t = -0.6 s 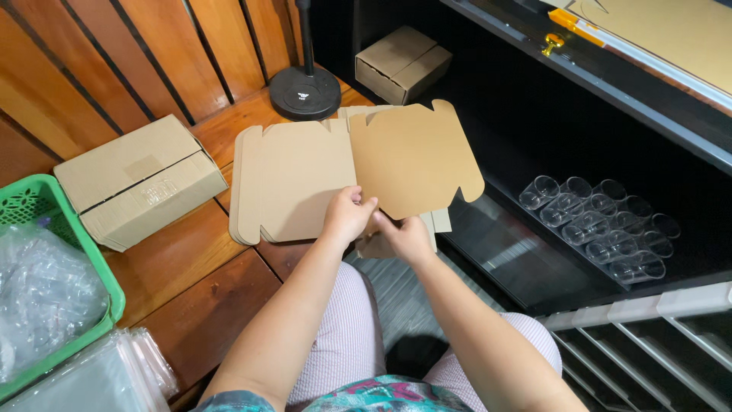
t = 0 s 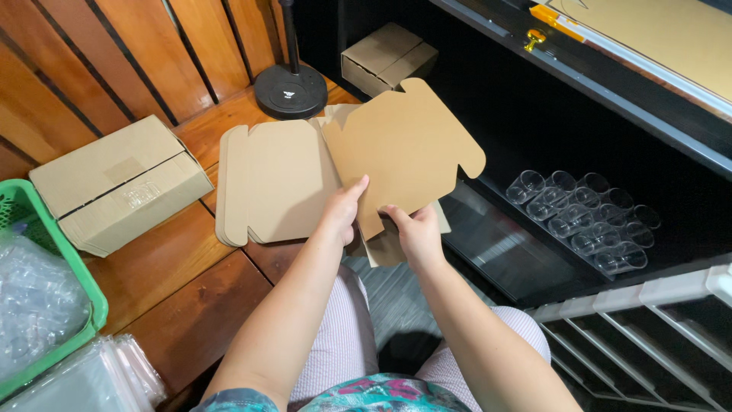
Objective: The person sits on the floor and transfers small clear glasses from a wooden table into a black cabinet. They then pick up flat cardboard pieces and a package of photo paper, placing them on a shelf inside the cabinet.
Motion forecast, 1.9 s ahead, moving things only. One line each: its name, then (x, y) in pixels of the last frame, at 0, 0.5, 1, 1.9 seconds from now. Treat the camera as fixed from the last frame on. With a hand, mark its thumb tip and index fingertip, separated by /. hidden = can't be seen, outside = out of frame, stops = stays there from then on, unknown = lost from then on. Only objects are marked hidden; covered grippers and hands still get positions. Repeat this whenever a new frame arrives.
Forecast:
flat die-cut cardboard box blank: (397, 158) (364, 145) (350, 158) (395, 161)
left hand: (374, 171)/(367, 181) (372, 171)/(356, 166) (341, 169)/(328, 170) (285, 181)/(280, 168)
right hand: (382, 205)/(391, 190) (432, 200)/(461, 202) (407, 211)/(430, 196) (496, 228)/(519, 195)

